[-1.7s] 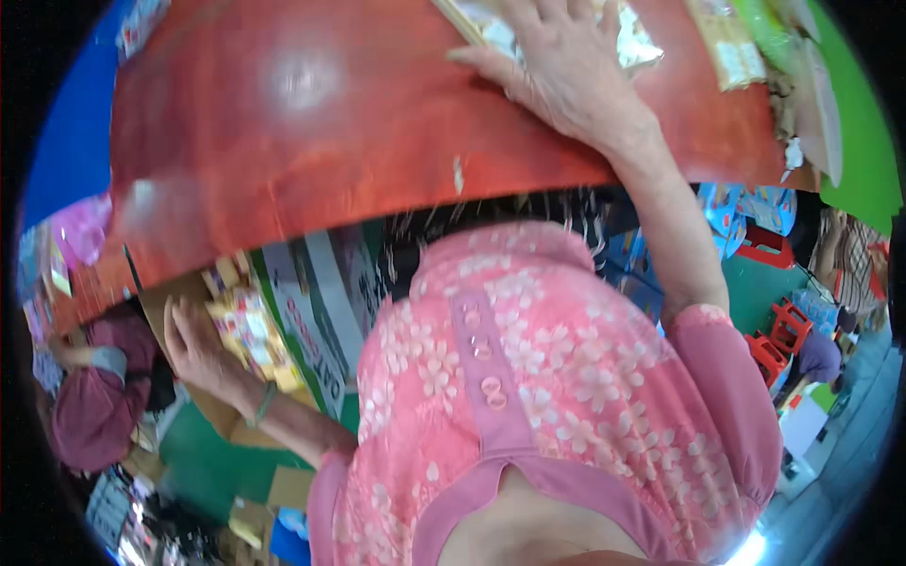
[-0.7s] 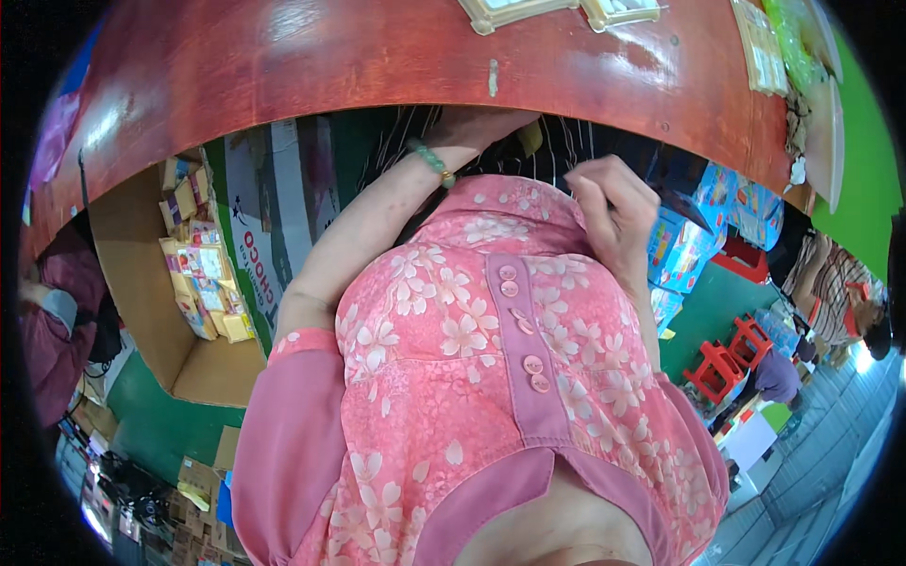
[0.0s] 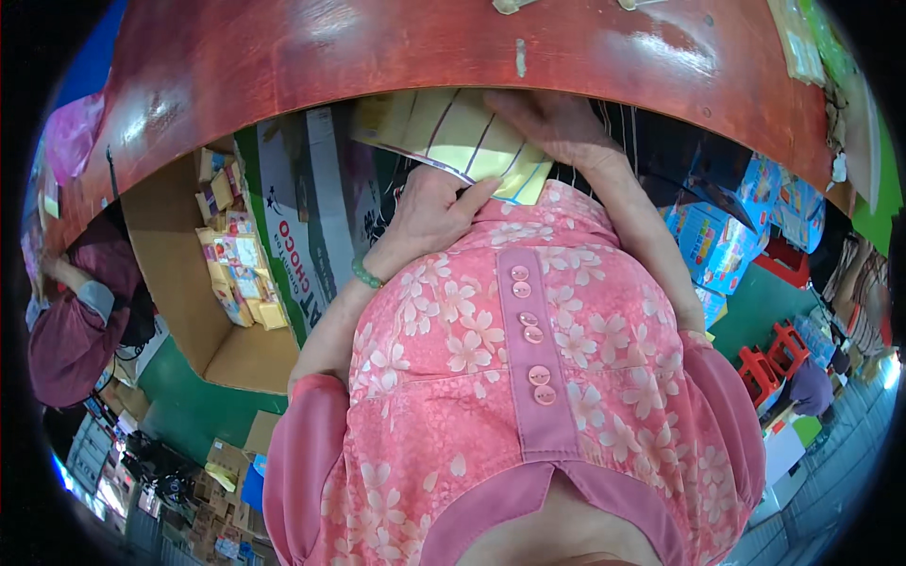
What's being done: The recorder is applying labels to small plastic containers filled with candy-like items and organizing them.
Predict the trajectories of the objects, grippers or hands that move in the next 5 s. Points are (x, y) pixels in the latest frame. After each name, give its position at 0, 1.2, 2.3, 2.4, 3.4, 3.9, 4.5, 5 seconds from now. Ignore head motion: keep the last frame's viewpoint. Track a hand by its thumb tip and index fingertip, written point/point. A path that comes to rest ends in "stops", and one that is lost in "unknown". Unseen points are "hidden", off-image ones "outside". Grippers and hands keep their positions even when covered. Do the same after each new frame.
pale yellow label backing sheet: (453, 139) (442, 127) (458, 122) (457, 122) (445, 106) (452, 99) (476, 99) (472, 103)
left hand: (495, 185)/(488, 169) (394, 128)/(407, 121) (436, 175)/(437, 151) (434, 179)/(432, 153) (410, 178)/(428, 170) (415, 169)/(435, 170) (423, 174)/(442, 180) (425, 169)/(441, 177)
right hand: (498, 107)/(499, 72) (562, 145)/(558, 109) (474, 171)/(456, 127) (471, 174)/(452, 130) (453, 178)/(436, 154) (451, 176)/(440, 153) (465, 176)/(442, 156) (463, 185)/(439, 157)

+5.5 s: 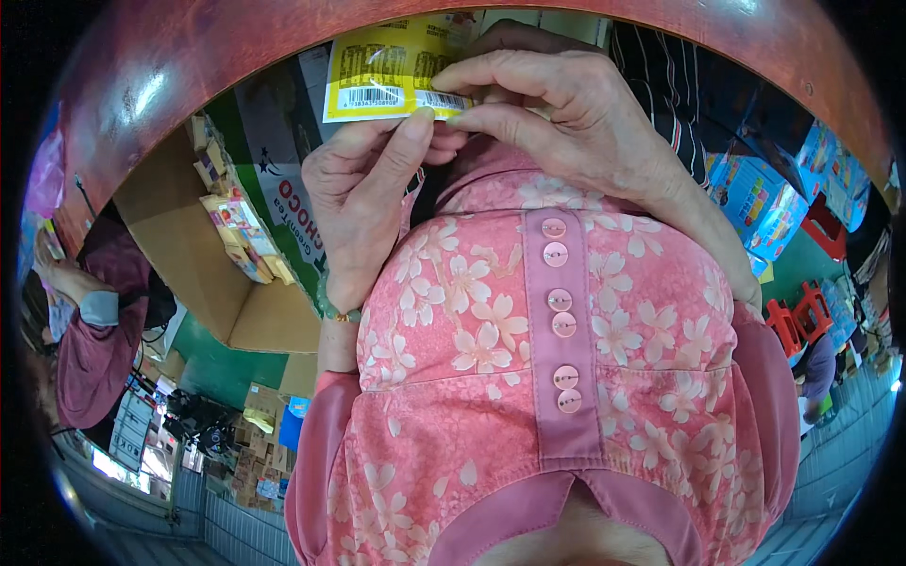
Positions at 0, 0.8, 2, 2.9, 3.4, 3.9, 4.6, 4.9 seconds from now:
pale yellow label backing sheet: (488, 31) (451, 25) (413, 14) (461, 28) (460, 41) (456, 27) (444, 45) (467, 36)
yellow printed label strip: (450, 40) (435, 45) (406, 54) (425, 51) (421, 52) (428, 46) (432, 52) (435, 51)
left hand: (415, 119)/(432, 102) (430, 115)/(426, 94) (373, 110)/(378, 92) (407, 130)/(397, 115) (406, 123)/(396, 118) (408, 128)/(403, 119) (414, 138)/(414, 115) (416, 131)/(415, 113)
right hand: (470, 116)/(450, 90) (458, 112)/(439, 93) (432, 111)/(409, 80) (456, 128)/(421, 102) (471, 139)/(438, 101) (445, 114)/(427, 98) (454, 130)/(433, 118) (450, 121)/(439, 105)

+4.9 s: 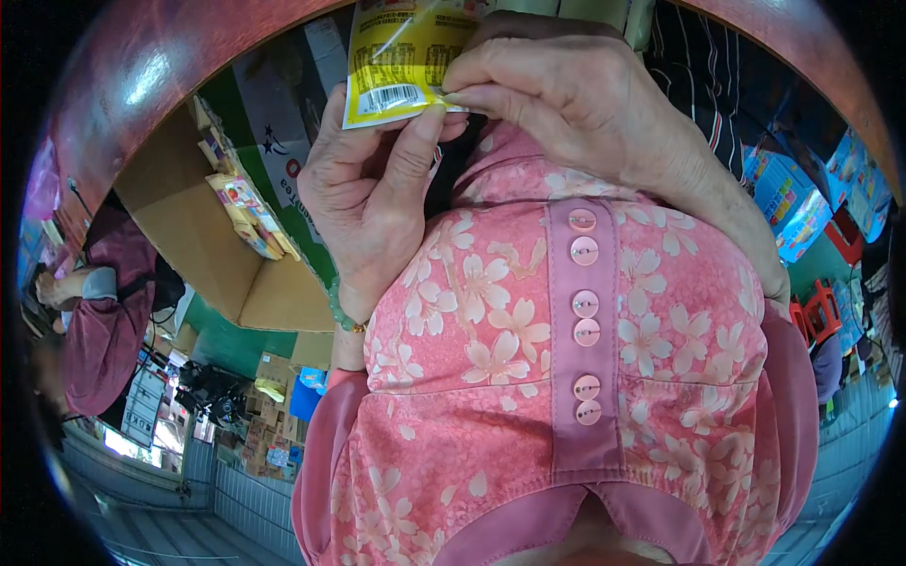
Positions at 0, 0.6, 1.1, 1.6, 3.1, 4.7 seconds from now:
pale yellow label backing sheet: (517, 11) (531, 1) outside outside (626, 117) (626, 117)
yellow printed label strip: (456, 23) (453, 17) (440, 22) (461, 25) (783, 271) (736, 100)
left hand: (434, 113)/(433, 93) (437, 113)/(429, 84) (421, 94)/(402, 71) (435, 93)/(420, 72) (376, 240)/(373, 224) (397, 337)/(351, 260)
right hand: (474, 102)/(461, 84) (468, 96)/(454, 75) (469, 87)/(460, 61) (486, 118)/(476, 74) (798, 360)/(839, 382) unknown

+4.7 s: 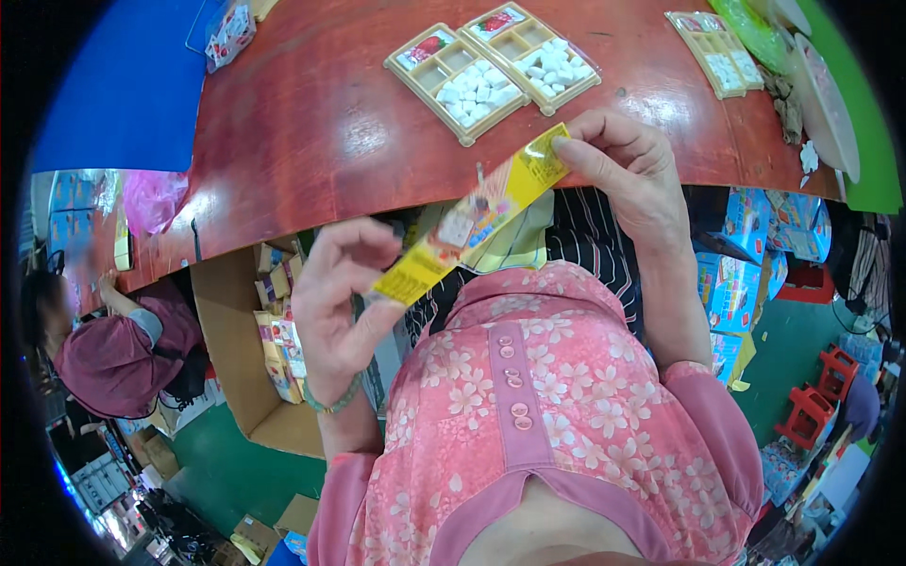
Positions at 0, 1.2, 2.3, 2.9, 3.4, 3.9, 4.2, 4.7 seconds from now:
yellow printed label strip: (474, 216) (401, 243) (409, 120) (420, 113) (417, 110) (405, 103) (401, 100) (395, 93)
beige plastic candy tray with strawberry card: (456, 82) (440, 112) (429, 129) (429, 129) (429, 129) (429, 129) (429, 129) (421, 128)
left hand: (400, 302)/(388, 289) (338, 300)/(345, 282) (350, 155)/(346, 167) (376, 142)/(370, 152) (367, 137)/(368, 147) (342, 133)/(346, 144) (365, 141)/(347, 145) (394, 152)/(351, 145)
right hand: (556, 155)/(545, 152) (468, 191)/(477, 169) (466, 81)/(486, 77) (468, 77)/(488, 70) (467, 68)/(484, 65) (459, 59)/(476, 62) (455, 59)/(464, 52) (449, 60)/(456, 45)

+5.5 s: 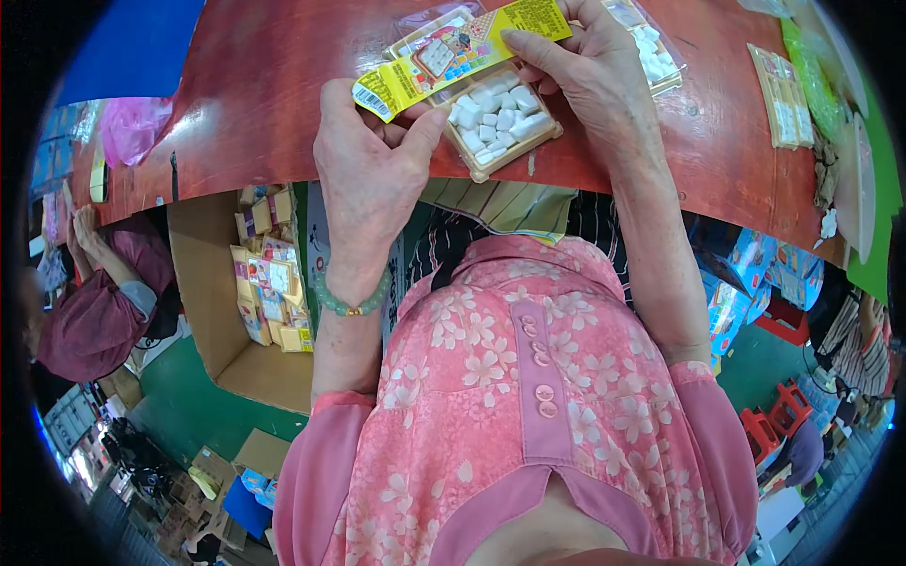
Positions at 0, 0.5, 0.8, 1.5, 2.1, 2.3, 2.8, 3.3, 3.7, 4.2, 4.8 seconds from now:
yellow printed label strip: (453, 51) (452, 68) (446, 75) (452, 105) (463, 116) (466, 108) (454, 76) (461, 91) stops
beige plastic candy tray with strawberry card: (474, 92) (478, 106) (475, 107) (475, 125) (481, 130) (481, 118) (476, 93) (477, 103) stops
left hand: (441, 109)/(397, 100) (455, 131)/(400, 127) (449, 146)/(396, 139) (473, 177)/(424, 169) (458, 188)/(445, 187) (454, 174)/(447, 176) (408, 117)/(407, 129) (437, 154)/(408, 173) (436, 158)/(409, 182) (431, 157)/(405, 163) (426, 155)/(414, 158)
right hand: (531, 35)/(541, 3) (503, 42)/(523, 17) (520, 49)/outside (499, 56)/(518, 32) (500, 60)/(521, 41) (502, 57)/(518, 43) (504, 39)/(521, 25) (502, 48)/(520, 34) (507, 47)/(524, 36) (513, 45)/(536, 43) (513, 43)/(533, 43)

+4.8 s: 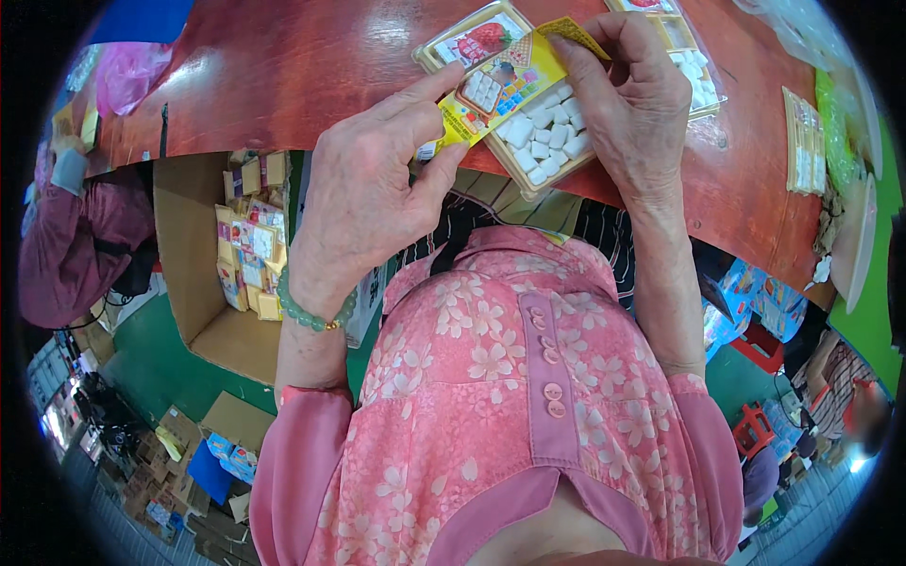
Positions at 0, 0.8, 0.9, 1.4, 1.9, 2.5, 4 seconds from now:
yellow printed label strip: (500, 85) (496, 89) (498, 89) (504, 96) (511, 105) (502, 106) (518, 92)
beige plastic candy tray with strawberry card: (511, 96) (510, 103) (511, 103) (510, 104) (515, 117) (510, 115) (529, 105)
left hand: (450, 141)/(436, 142) (436, 136)/(406, 161) (435, 135)/(409, 158) (446, 148)/(427, 159) (455, 163)/(433, 168) (430, 156)/(399, 169) (471, 127)/(408, 148)
right hand: (566, 41)/(588, 46) (564, 55)/(581, 58) (568, 56)/(584, 56) (574, 83)/(589, 63) (561, 107)/(581, 86) (555, 109)/(576, 87) (617, 218)/(591, 183)

